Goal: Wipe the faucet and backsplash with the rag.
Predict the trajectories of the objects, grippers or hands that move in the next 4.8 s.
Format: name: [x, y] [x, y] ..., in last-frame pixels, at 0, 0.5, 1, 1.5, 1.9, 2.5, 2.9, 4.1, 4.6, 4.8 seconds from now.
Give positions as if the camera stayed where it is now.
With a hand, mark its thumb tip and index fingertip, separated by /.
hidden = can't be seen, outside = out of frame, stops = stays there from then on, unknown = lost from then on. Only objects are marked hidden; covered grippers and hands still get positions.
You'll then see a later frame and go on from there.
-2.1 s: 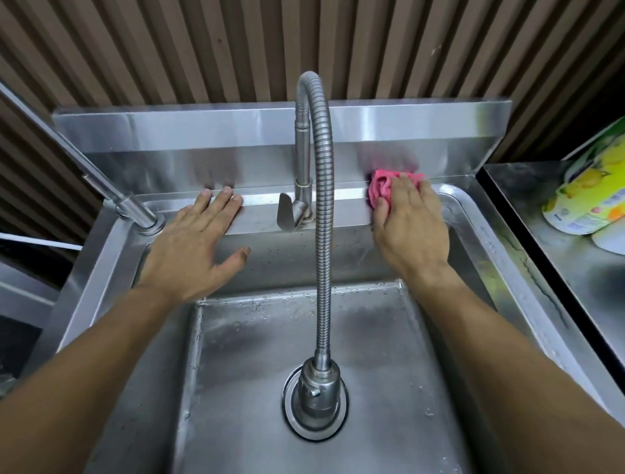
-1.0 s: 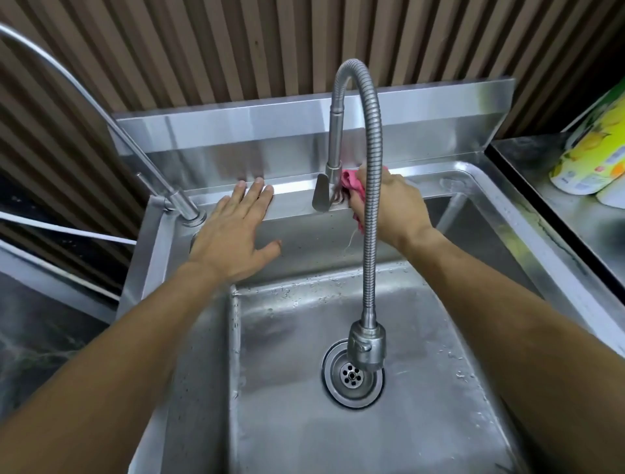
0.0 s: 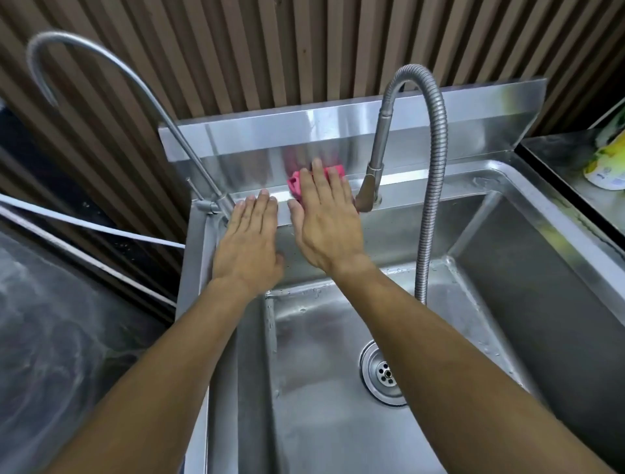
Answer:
pink rag: [314, 180] [322, 191] [332, 200] [411, 171] [414, 165] [472, 157] [473, 105] [496, 155] [499, 155] [504, 158]
left hand: [282, 248]/[270, 193] [270, 251]/[271, 192] [281, 250]/[275, 192] [346, 204]/[343, 169] [353, 205]/[346, 178] [370, 130]/[399, 102] [402, 128]/[434, 95] [405, 127]/[439, 94] [455, 120]/[491, 96] [484, 123]/[528, 98]
right hand: [300, 200]/[311, 175] [306, 206]/[315, 191] [359, 219]/[333, 193] [394, 184]/[389, 163] [415, 183]/[410, 161] [468, 168]/[470, 154] [474, 110]/[498, 88] [484, 162]/[511, 139] [471, 160]/[505, 150] [491, 161]/[528, 143]

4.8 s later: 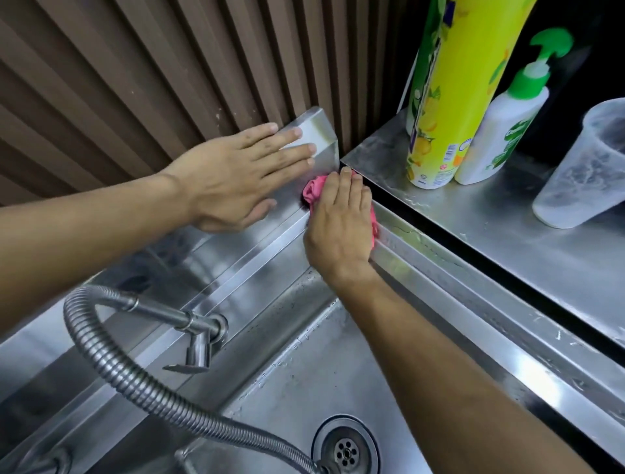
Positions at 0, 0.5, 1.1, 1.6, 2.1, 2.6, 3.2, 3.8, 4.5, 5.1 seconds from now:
pink rag: [332, 197] [250, 270] [318, 212] [389, 230] [391, 239] [411, 248] [401, 239] [504, 315] [499, 312] [511, 331]
left hand: [280, 196]/[311, 147] [282, 193]/[311, 145] [286, 197]/[318, 149] [300, 188]/[333, 145] [355, 194]/[360, 164] [348, 222]/[355, 186] [349, 225]/[363, 191] [397, 252]/[409, 218] [427, 263]/[436, 228] [437, 279]/[449, 243]
right hand: [321, 208]/[346, 172] [261, 284]/[254, 253] [316, 236]/[323, 198] [376, 254]/[400, 217] [382, 268]/[400, 224] [390, 264]/[409, 231] [389, 257]/[400, 225] [498, 342]/[511, 298] [497, 333]/[509, 296] [517, 365]/[525, 317]

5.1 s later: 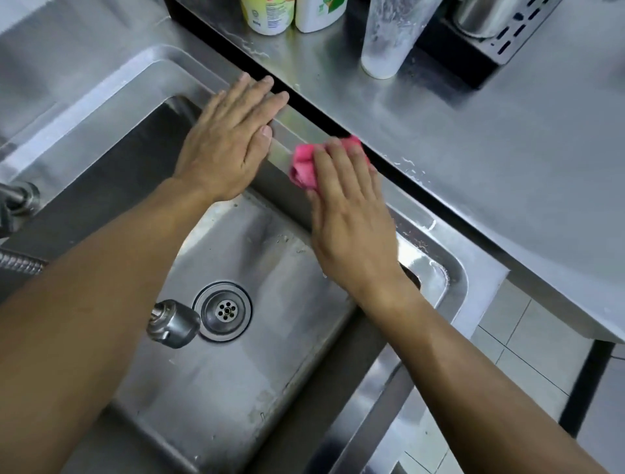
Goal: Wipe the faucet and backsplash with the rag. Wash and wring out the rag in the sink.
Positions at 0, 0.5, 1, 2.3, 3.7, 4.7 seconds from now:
pink rag: [318, 164] [411, 231] [439, 268] [430, 268] [159, 256] [237, 348]
left hand: [266, 126]/[280, 91] [309, 167]/[319, 124] [360, 187]/[360, 143] [380, 209]/[374, 162] outside/[1, 234] [202, 317]/[219, 326]
right hand: [320, 191]/[332, 153] [413, 260]/[420, 213] [443, 294]/[441, 244] [441, 296]/[428, 244] [163, 266]/[144, 258] [215, 308]/[237, 324]

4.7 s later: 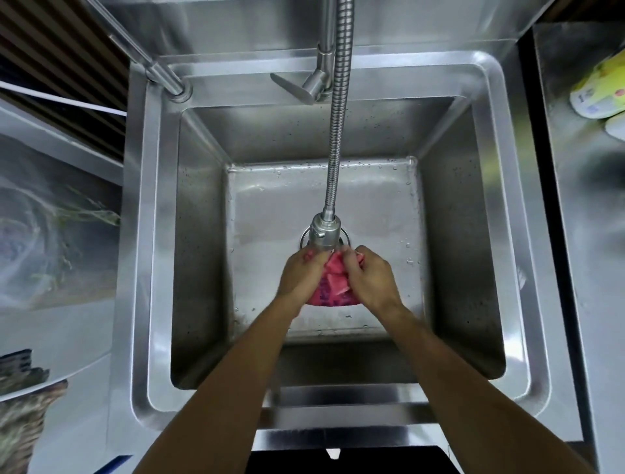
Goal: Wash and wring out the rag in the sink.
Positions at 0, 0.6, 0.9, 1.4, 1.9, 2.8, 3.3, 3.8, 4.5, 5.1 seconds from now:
pink rag: [334, 281] [313, 285] [322, 290] [327, 283] [354, 287] [330, 272] [321, 283] [324, 283] [329, 284] [335, 287]
left hand: [336, 244]/[335, 258] [314, 253]/[321, 262] [314, 254]/[325, 265] [311, 252]/[322, 264] [294, 166]/[295, 172] [313, 284]/[324, 248] [293, 256]/[323, 265] [308, 308]/[319, 294] [330, 305]/[316, 301] [331, 317]/[331, 310]
right hand: [345, 246]/[345, 268] [325, 246]/[320, 268] [327, 254]/[322, 271] [322, 248]/[325, 258] [363, 292]/[353, 287] [351, 258]/[343, 245] [356, 275]/[333, 270] [378, 292]/[357, 267] [337, 292]/[324, 269] [336, 318]/[335, 277]

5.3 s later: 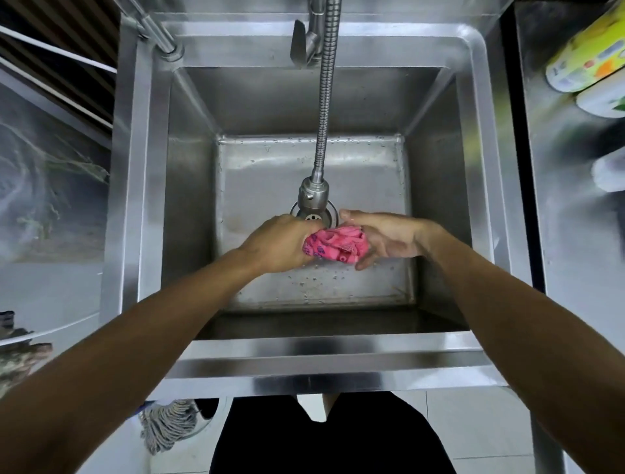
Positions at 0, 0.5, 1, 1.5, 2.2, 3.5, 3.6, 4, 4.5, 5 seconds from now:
pink rag: [335, 244] [314, 244] [318, 251] [331, 254] [322, 246] [318, 249] [320, 242] [327, 242] [303, 263] [432, 274]
left hand: [322, 257]/[319, 242] [297, 245]/[299, 233] [306, 267]/[304, 263] [313, 265]/[315, 259] [299, 245]/[302, 243] [305, 264]/[301, 261] [307, 253]/[304, 252] [313, 257]/[323, 228] [309, 247]/[290, 269] [436, 228]/[437, 205]
right hand: [337, 217]/[328, 242] [317, 261]/[318, 254] [327, 251]/[323, 240] [322, 277]/[322, 259] [325, 262]/[324, 257] [325, 253]/[325, 247] [333, 242]/[329, 235] [326, 252]/[340, 261] [308, 272]/[313, 235] [461, 286]/[464, 270]

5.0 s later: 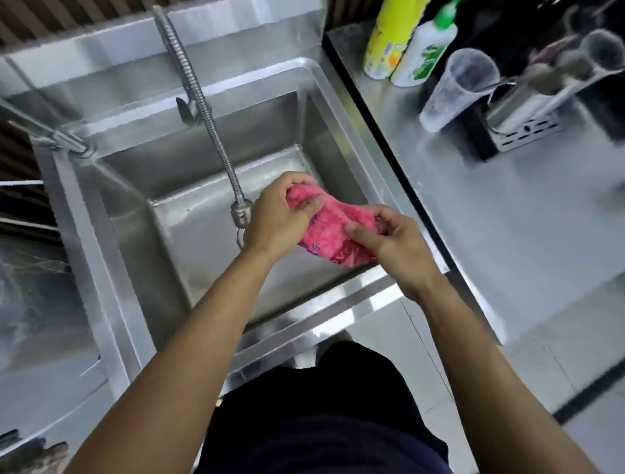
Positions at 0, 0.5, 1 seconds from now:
pink rag: [332, 227] [503, 245] [474, 240]
left hand: [322, 197]/[316, 183] [531, 192]/[517, 172] [487, 253]/[474, 229]
right hand: [348, 225]/[348, 215] [531, 252]/[533, 253] [489, 271]/[484, 240]

